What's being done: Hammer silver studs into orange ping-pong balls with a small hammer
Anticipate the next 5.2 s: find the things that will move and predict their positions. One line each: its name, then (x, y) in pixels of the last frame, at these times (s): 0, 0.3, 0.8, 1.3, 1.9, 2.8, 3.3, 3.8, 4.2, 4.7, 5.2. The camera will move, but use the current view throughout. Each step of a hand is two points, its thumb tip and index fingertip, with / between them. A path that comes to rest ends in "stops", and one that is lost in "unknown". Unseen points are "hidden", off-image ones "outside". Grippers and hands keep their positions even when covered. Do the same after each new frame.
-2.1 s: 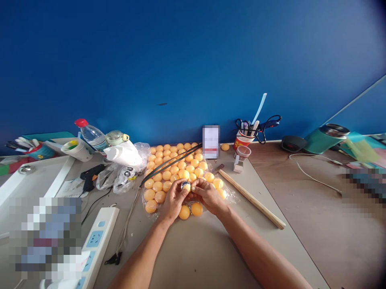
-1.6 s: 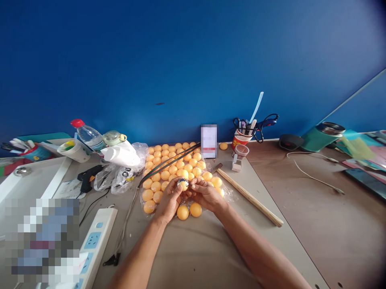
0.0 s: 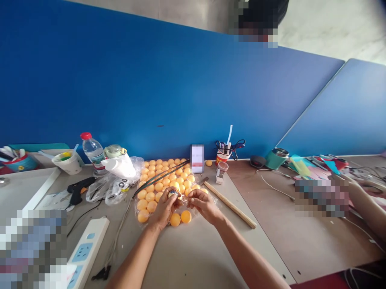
orange ping-pong ball with silver studs: (173, 193) (171, 195) (172, 196) (172, 194) (171, 194) (171, 194) (173, 193) (176, 192) (179, 194) (180, 195) (181, 196)
left hand: (178, 193)/(176, 190) (177, 194)/(174, 190) (177, 193)/(175, 190) (177, 193)/(175, 189) (177, 193)/(175, 189) (177, 193)/(175, 189) (175, 194)/(177, 186) (178, 196)/(177, 186) (182, 197)/(178, 189) stops
right hand: (190, 199)/(190, 197) (188, 204)/(187, 203) (186, 207)/(183, 210) (192, 205)/(187, 206) (185, 209)/(181, 211) (187, 203)/(184, 206) (187, 198)/(186, 196) stops

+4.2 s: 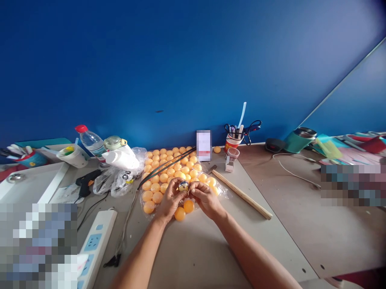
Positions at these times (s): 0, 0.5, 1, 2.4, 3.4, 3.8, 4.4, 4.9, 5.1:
right hand: (191, 190)/(192, 192) (191, 190)/(192, 191) (191, 189)/(192, 191) (191, 189)/(193, 191) (191, 189)/(194, 192) (191, 189)/(195, 192) (191, 188)/(195, 191) (199, 182)/(201, 186) (216, 173)/(215, 175)

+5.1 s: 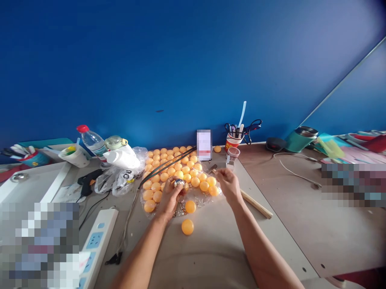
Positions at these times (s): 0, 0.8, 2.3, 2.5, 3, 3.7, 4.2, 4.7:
small hammer with wooden handle: (242, 194) (240, 190) (208, 191) (209, 191) (211, 189) (209, 193) stops
right hand: (216, 172)/(216, 174) (226, 179)/(224, 176) (198, 186)/(197, 189) (199, 185)/(197, 188) (201, 183)/(201, 188) (198, 185)/(200, 192) stops

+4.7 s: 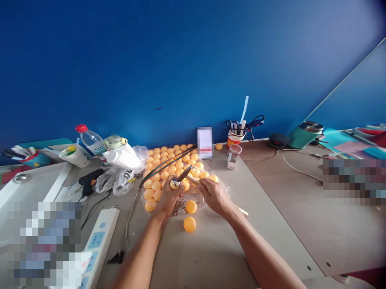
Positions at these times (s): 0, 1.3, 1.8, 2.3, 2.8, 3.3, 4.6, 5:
orange ping-pong ball with silver studs: hidden (176, 185) (174, 183) (174, 179) (176, 182) (176, 183) (176, 183) (170, 179)

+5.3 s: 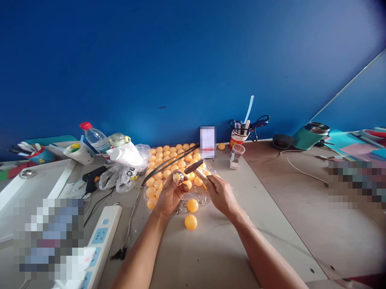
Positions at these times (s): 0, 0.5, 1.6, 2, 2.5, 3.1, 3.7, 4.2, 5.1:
orange ping-pong ball with silver studs: (178, 178) (179, 182) (181, 182) (181, 182) (180, 183) (180, 181) (177, 183) stops
left hand: (178, 178)/(180, 172) (185, 184)/(180, 176) (189, 187)/(184, 177) (190, 187)/(184, 177) (190, 187)/(184, 176) (178, 180)/(179, 169) (171, 173)/(180, 176) (171, 174)/(180, 179) unknown

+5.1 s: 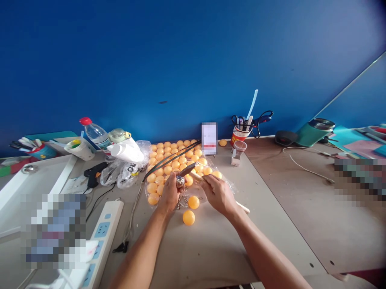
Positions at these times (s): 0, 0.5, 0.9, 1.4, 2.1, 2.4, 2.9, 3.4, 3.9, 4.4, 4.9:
small hammer with wooden handle: (215, 189) (215, 192) (216, 191) (217, 192) (214, 192) (214, 192) (214, 189) (213, 192) (234, 179) (242, 183) (242, 185)
right hand: (202, 181)/(204, 189) (201, 182)/(204, 191) (202, 182)/(204, 189) (202, 182)/(205, 191) (200, 184)/(203, 191) (201, 184)/(203, 191) (202, 182)/(202, 189) (199, 185)/(200, 191) (221, 168)/(219, 169) (230, 170)/(228, 168) (228, 172)/(227, 171)

